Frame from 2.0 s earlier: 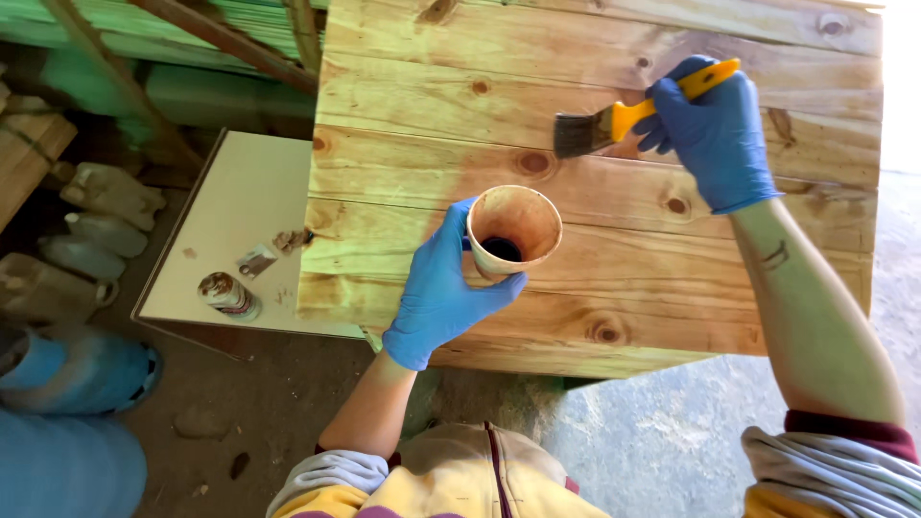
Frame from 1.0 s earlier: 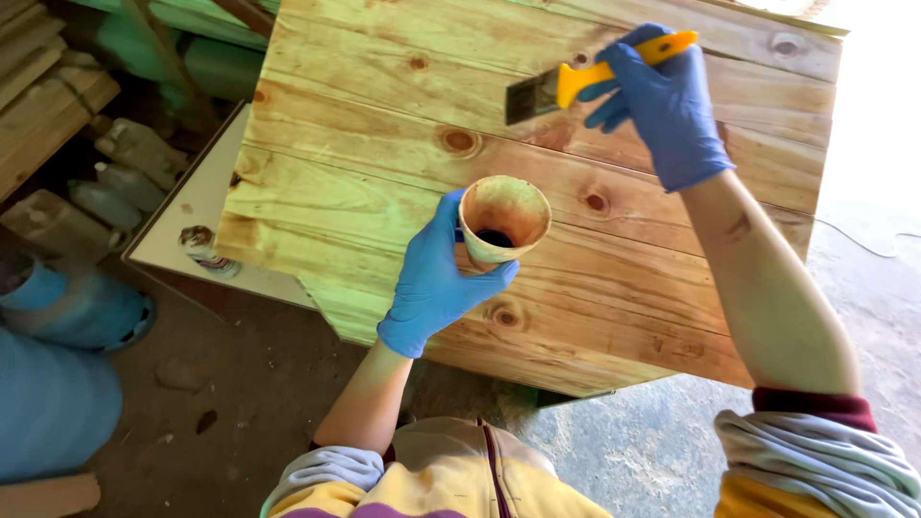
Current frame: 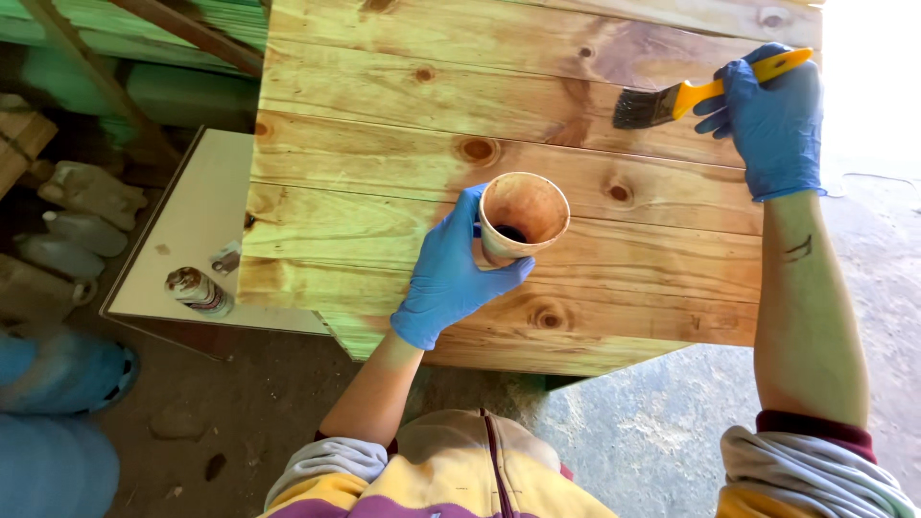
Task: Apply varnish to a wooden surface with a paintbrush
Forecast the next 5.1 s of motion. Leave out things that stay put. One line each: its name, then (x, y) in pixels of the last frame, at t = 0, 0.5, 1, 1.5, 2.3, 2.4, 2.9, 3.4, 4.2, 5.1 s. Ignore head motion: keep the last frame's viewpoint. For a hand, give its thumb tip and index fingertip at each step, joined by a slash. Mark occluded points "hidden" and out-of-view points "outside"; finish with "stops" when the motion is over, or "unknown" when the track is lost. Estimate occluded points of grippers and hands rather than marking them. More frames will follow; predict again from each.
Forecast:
yellow-handled paintbrush: (705, 92) (545, 47) (596, 71) (599, 151) (604, 311) (589, 312) (590, 311) (613, 278) (650, 64) (843, 96)
paper cup of varnish: (521, 217) (488, 217) (477, 215) (510, 239) (519, 332) (522, 335) (531, 335) (535, 294) (498, 226) (537, 241)
left hand: (529, 262)/(502, 197) (499, 260)/(467, 193) (485, 258)/(455, 191) (514, 284)/(492, 216) (513, 369)/(503, 292) (517, 373)/(506, 295) (528, 372)/(513, 295) (532, 329)/(515, 267) (509, 270)/(475, 207) (546, 283)/(518, 220)
right hand: (733, 67)/(724, 78) (562, 20)/(557, 29) (615, 48)/(604, 56) unknown

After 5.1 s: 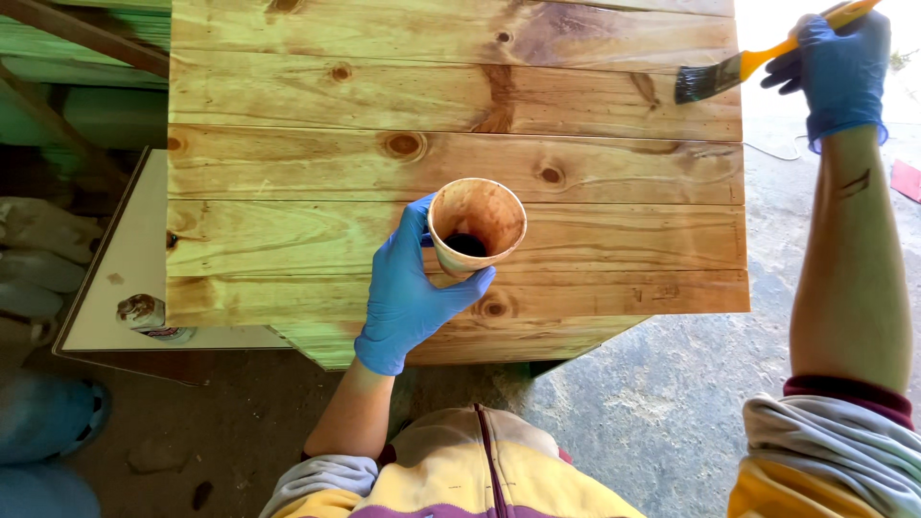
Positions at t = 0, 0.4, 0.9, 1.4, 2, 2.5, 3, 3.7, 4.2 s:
yellow-handled paintbrush: (767, 56) (810, 55) (593, 58) (696, 83) (813, 96) (761, 54) (836, 67) (818, 72) (819, 67)
paper cup of varnish: (475, 227) (481, 228) (476, 239) (506, 248) (559, 241) (608, 246) (630, 245) stops
left hand: (488, 268)/(453, 208) (495, 271)/(459, 207) (491, 280)/(454, 218) (514, 291)/(482, 223) (563, 283)/(540, 215) (614, 287)/(587, 225) (637, 286)/(610, 224) stops
right hand: (808, 13)/(789, 32) (853, 18)/(832, 35) (615, 22)/(604, 41) (713, 48)/(708, 61) (841, 60)/(828, 75) (802, 21)/(778, 33) (867, 36)/(868, 42) (848, 42)/(840, 55) (855, 37)/(849, 48)

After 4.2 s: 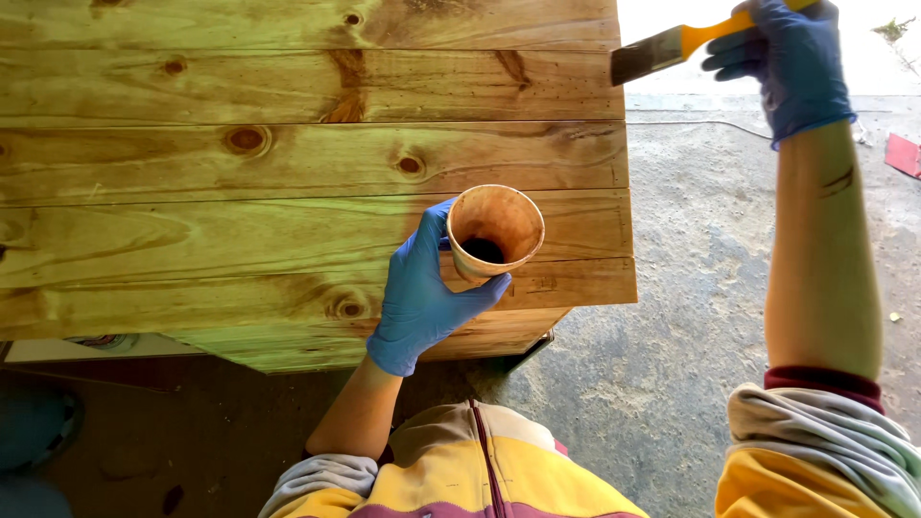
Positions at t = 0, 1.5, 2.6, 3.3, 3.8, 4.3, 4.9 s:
yellow-handled paintbrush: (709, 33) (684, 35) (568, 20) (319, 17) (209, 24) (146, 37) (384, 44)
paper cup of varnish: (494, 233) (471, 234) (296, 232) (175, 226) (129, 242) (101, 250) (239, 233)
left hand: (502, 275)/(471, 210) (480, 276)/(444, 207) (310, 273)/(271, 212) (198, 265)/(146, 206) (157, 281)/(105, 226) (130, 288)/(73, 235) (260, 277)/(211, 213)
right hand: outside/(736, 11) outside/(705, 13) outside outside outside/(283, 26) (263, 17)/(278, 46) outside/(409, 29)

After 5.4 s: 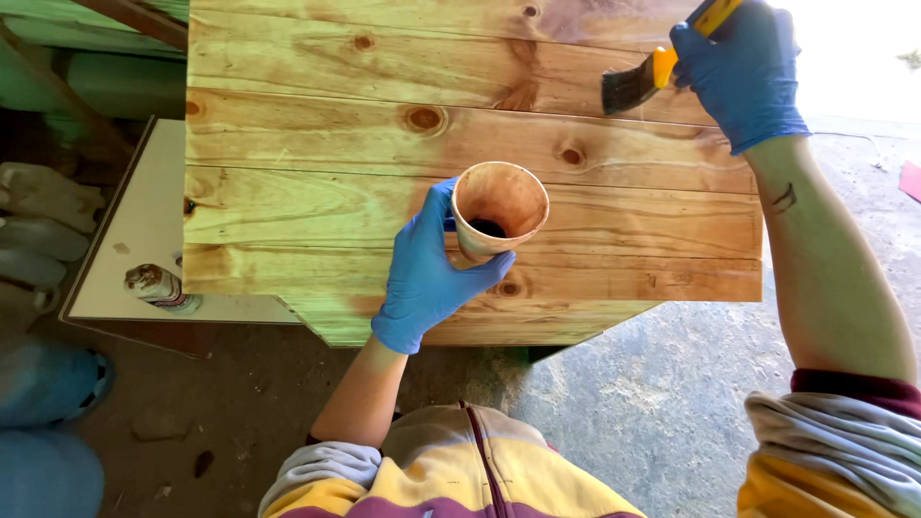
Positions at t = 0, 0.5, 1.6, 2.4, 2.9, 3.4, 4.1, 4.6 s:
yellow-handled paintbrush: (668, 60) (764, 61) (380, 16) (456, 37) (600, 42) (702, 40) (550, 39) outside
paper cup of varnish: (498, 211) (483, 208) (410, 176) (405, 186) (408, 169) (402, 169) (367, 163) (287, 119)
left hand: (506, 253)/(474, 190) (489, 254)/(464, 185) (424, 219)/(390, 159) (418, 228)/(385, 170) (421, 211)/(386, 153) (416, 212)/(381, 153) (381, 209)/(344, 138) (304, 168)/(266, 97)
right hand: (685, 28)/(682, 41) (781, 26)/(794, 38) outside/(401, 26) (467, 0)/(475, 42) (612, 11)/(605, 38) outside/(731, 25) (554, 16)/(574, 38) outside

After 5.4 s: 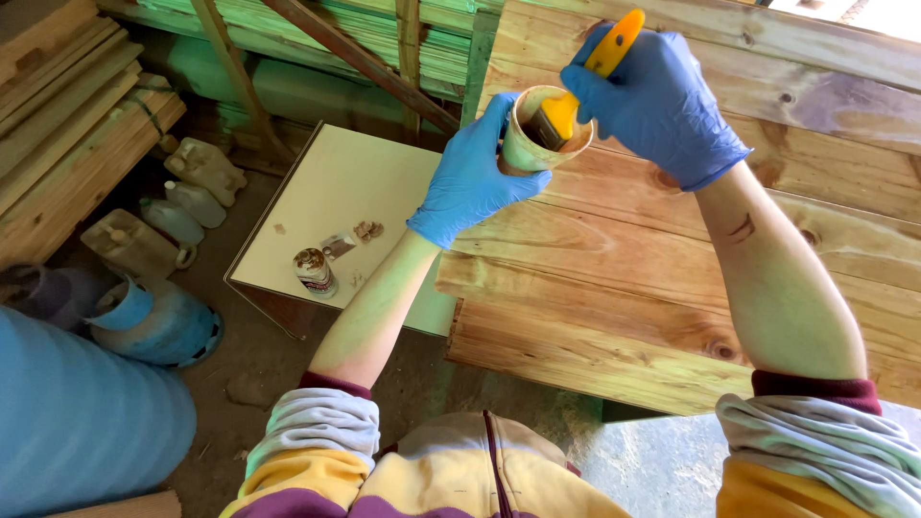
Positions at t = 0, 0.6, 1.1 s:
yellow-handled paintbrush: (580, 92) (649, 19) outside
paper cup of varnish: (545, 131) (544, 103) (529, 98)
left hand: (547, 174)/(533, 115) (551, 145)/(528, 88) (542, 142)/(516, 81)
right hand: (579, 74)/(588, 90) outside/(668, 13) outside

